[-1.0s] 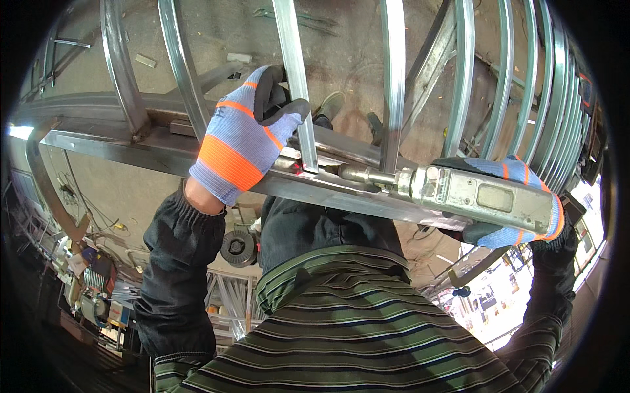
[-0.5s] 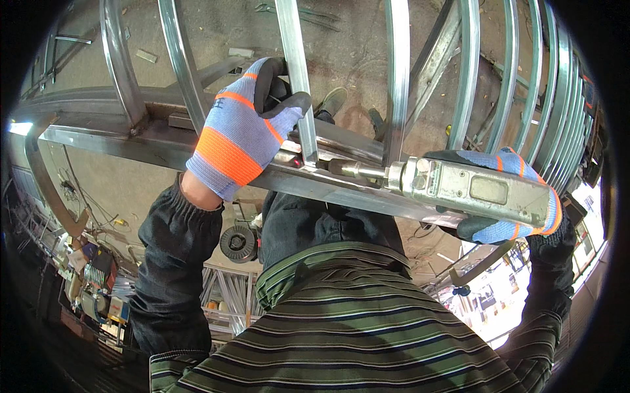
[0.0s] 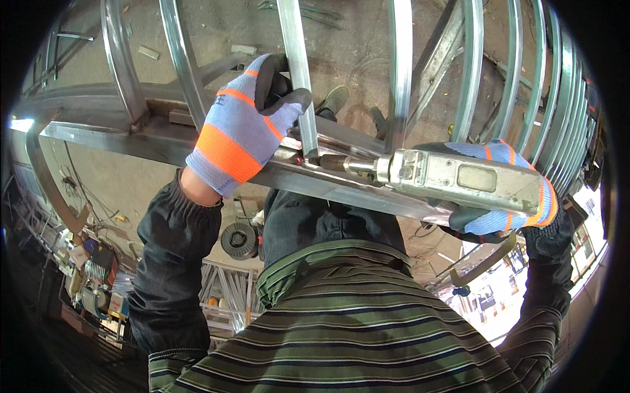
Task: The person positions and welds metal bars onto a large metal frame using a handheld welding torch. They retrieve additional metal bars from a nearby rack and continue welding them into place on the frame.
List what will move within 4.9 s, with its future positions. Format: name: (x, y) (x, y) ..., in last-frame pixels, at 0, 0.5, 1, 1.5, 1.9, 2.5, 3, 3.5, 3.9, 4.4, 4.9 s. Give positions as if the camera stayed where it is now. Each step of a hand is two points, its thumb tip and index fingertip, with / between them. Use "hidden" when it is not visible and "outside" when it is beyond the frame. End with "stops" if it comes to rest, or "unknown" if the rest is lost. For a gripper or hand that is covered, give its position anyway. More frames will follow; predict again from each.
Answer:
handheld welding torch: (453, 177) (477, 162) (460, 174) (448, 173) (446, 172) (447, 172) (450, 176) (451, 179) (508, 177) (477, 138) (426, 144)
left hand: (305, 99)/(293, 71) (298, 99)/(291, 73) (308, 99)/(293, 75) (288, 95)/(275, 63) (303, 93)/(289, 63) (299, 94)/(288, 58) (304, 95)/(291, 61) (305, 96)/(288, 63) (172, 71)/(154, 21) (218, 81)/(209, 43) (223, 80)/(211, 33)
right hand: (467, 236)/(432, 165) (489, 214)/(468, 151) (475, 233)/(452, 165) (467, 245)/(432, 173) (466, 235)/(436, 172) (474, 238)/(440, 161) (472, 241)/(441, 167) (471, 235)/(446, 166) (510, 244)/(502, 169) (475, 270)/(468, 124) (412, 243)/(382, 111)

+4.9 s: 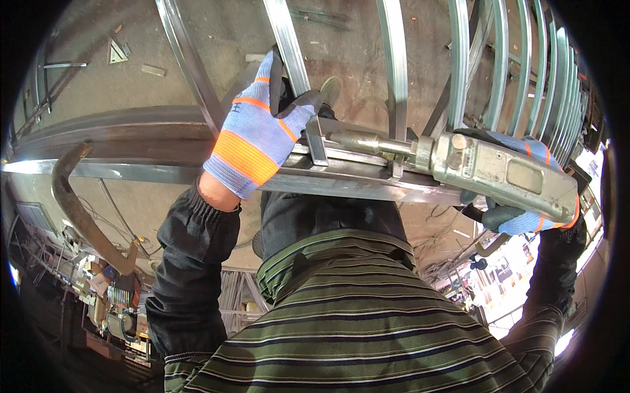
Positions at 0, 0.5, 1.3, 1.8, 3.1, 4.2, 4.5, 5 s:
handheld welding torch: (490, 170) (473, 182) (462, 169) (449, 163) (396, 126) (443, 120) (430, 52) (428, 59)
left hand: (312, 107)/(284, 55) (307, 102)/(284, 60) (296, 102)/(283, 63) (306, 98)/(287, 61) (284, 95)/(253, 81) (274, 85)/(244, 70) (261, 86)/(223, 60) (185, 113)/(166, 79)
right hand: (483, 228)/(466, 148) (469, 227)/(452, 160) (471, 208)/(438, 154) (468, 229)/(434, 158) (441, 187)/(412, 138) (469, 185)/(505, 126) (468, 106)/(491, 70) (446, 106)/(467, 69)

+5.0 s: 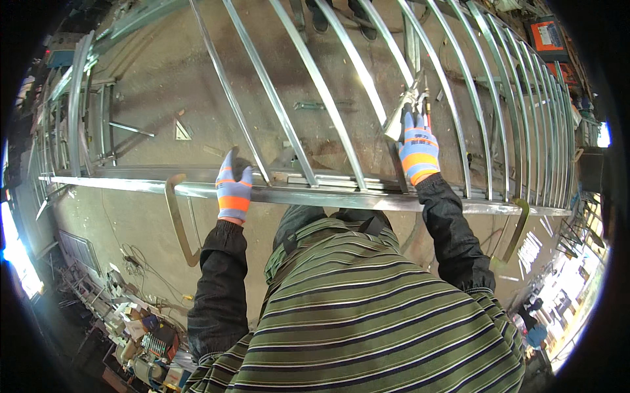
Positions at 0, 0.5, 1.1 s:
handheld welding torch: (399, 117) (412, 115) (389, 108)
left hand: (249, 167)/(239, 148) (304, 179)/(305, 169) (280, 171)/(285, 160)
right hand: (404, 143)/(407, 112) (392, 164)/(397, 148) (318, 177)/(315, 168)

